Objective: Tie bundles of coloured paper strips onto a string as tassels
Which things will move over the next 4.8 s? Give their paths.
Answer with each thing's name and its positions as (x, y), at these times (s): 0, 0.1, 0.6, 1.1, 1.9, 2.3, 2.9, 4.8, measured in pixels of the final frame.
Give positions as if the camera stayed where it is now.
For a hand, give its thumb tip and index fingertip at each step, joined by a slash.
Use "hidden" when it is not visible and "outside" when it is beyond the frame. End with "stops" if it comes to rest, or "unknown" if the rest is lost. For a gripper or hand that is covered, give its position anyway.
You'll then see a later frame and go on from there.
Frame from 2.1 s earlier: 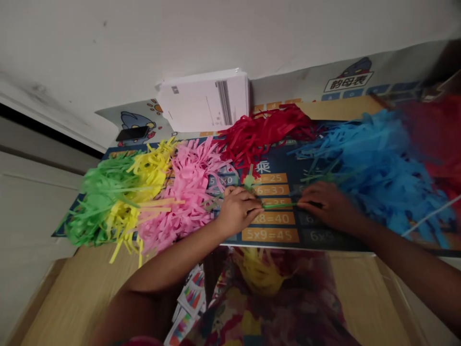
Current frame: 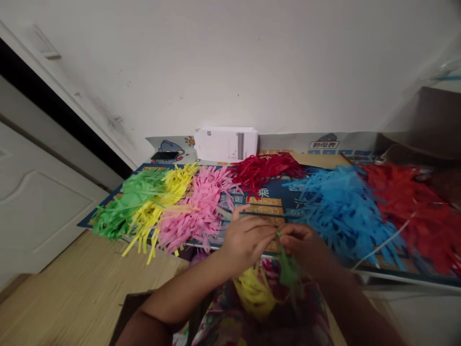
green paper strip tassel: (287, 264) (281, 268) (274, 253) (245, 253) (265, 245) (279, 246) (269, 246) (280, 248)
white string: (385, 242) (385, 242) (385, 242) (385, 242) (385, 242) (385, 242) (385, 242) (417, 232)
left hand: (274, 236)/(280, 236) (273, 235)/(279, 236) (269, 235)/(275, 233) (243, 213)/(246, 224) (272, 239)/(275, 244) (278, 247)/(281, 246) (280, 245)/(281, 239) (291, 243)/(290, 246)
right hand: (278, 238)/(278, 242) (278, 239)/(279, 243) (272, 232)/(275, 238) (287, 177)/(287, 182) (283, 242)/(282, 235) (285, 246)/(284, 243) (286, 246)/(285, 241) outside/(446, 201)

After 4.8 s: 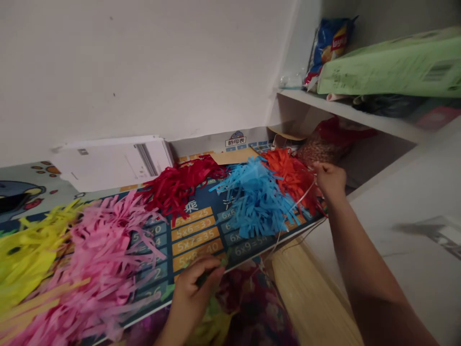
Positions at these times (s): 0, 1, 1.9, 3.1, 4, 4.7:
green paper strip tassel: (210, 279) (181, 320) (160, 332) (153, 345) outside outside
white string: (299, 202) (227, 244) (220, 265) (212, 292) (210, 284) (214, 276)
left hand: (221, 265)/(221, 267) (212, 261)/(211, 257) (198, 264)/(197, 261) (211, 272)/(210, 263) (222, 270)/(217, 265) (211, 273)/(210, 265)
right hand: (311, 164)/(305, 175) (239, 261)/(234, 263) (244, 264)/(243, 263) (238, 283)/(235, 285) (240, 276)/(237, 277) (242, 266)/(245, 274)

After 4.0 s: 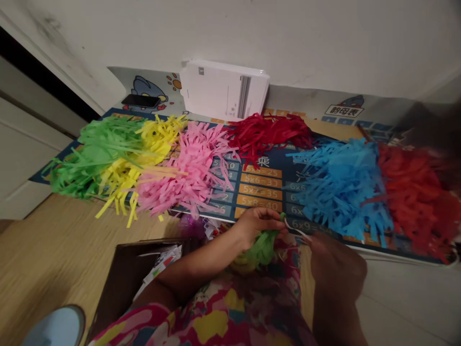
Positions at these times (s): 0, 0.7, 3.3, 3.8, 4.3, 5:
green paper strip tassel: (264, 246) (265, 244) (257, 240) (253, 247) stops
orange paper strip tassel: (416, 192) (416, 192) hidden outside outside (298, 185)
white string: (297, 231) (295, 225) (342, 184) stops
left hand: (287, 225)/(277, 218) (283, 221)/(274, 215) (308, 248)/(309, 250) (451, 184)/(442, 193) outside (284, 149)/(260, 159)

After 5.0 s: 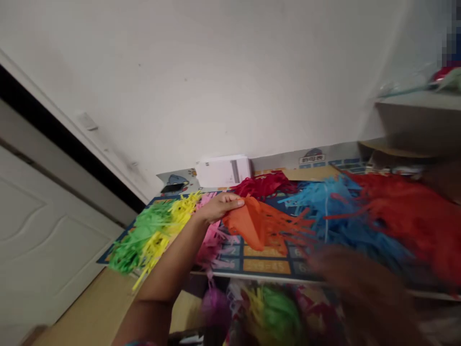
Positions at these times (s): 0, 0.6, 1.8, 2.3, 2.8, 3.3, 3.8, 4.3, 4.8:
orange paper strip tassel: (256, 223) (227, 234) (217, 209) (276, 243) (265, 239) (268, 238) (268, 239) (272, 235) (270, 233)
left hand: (246, 204)/(242, 212) (203, 228)/(206, 222) (207, 214)/(215, 195) (269, 252)/(274, 243) (255, 254)/(262, 255) (256, 234)/(255, 234) (257, 233)/(253, 233) (264, 249)/(263, 243) (257, 240)/(260, 240)
right hand: (332, 273)/(318, 270) (235, 217)/(235, 210) unknown

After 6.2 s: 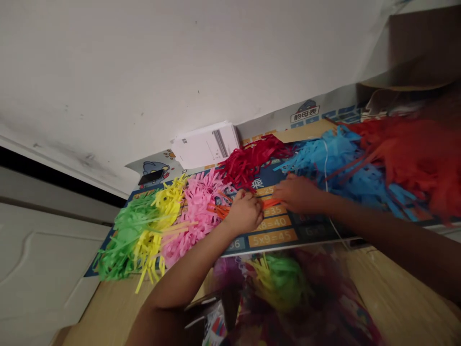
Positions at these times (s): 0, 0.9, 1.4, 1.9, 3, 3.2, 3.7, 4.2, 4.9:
orange paper strip tassel: (269, 203) (266, 202) (266, 202) (264, 201) (264, 203) (264, 203) (275, 257) (286, 275) (254, 256)
left hand: (263, 212)/(260, 208) (251, 204)/(251, 207) (252, 206)/(251, 206) (262, 204)/(260, 203) (260, 208)/(261, 208) (263, 208)/(262, 205) (262, 246)/(275, 240) (279, 250)/(284, 250) (245, 225)/(252, 231)
right hand: (283, 198)/(280, 197) (278, 196)/(283, 199) (279, 194)/(283, 195) (267, 200)/(269, 199) (271, 201)/(274, 204) (267, 201)/(271, 203) (272, 244)/(277, 252) (283, 253)/(285, 243) (283, 159)/(283, 162)

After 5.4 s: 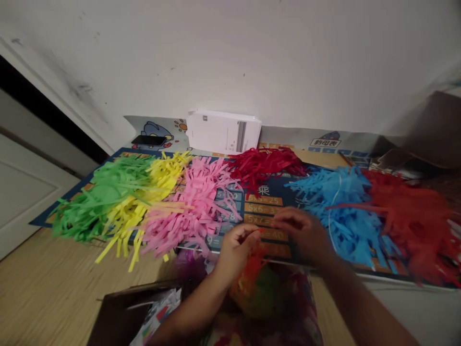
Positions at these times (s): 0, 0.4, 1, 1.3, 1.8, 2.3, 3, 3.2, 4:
orange paper strip tassel: (253, 261) (261, 256) (263, 257) (255, 210) (254, 209) (257, 208) stops
left hand: (261, 231)/(260, 233) (271, 247)/(275, 252) (275, 233)/(278, 232) (274, 188)/(275, 190) (269, 187)/(271, 188) stops
right hand: (276, 215)/(275, 216) (281, 247)/(281, 242) (283, 232)/(282, 230) (279, 188)/(279, 186) (275, 187)/(274, 186) (274, 189)/(273, 188) (274, 188)/(271, 188) (274, 187)/(272, 185) (274, 187)/(275, 187)

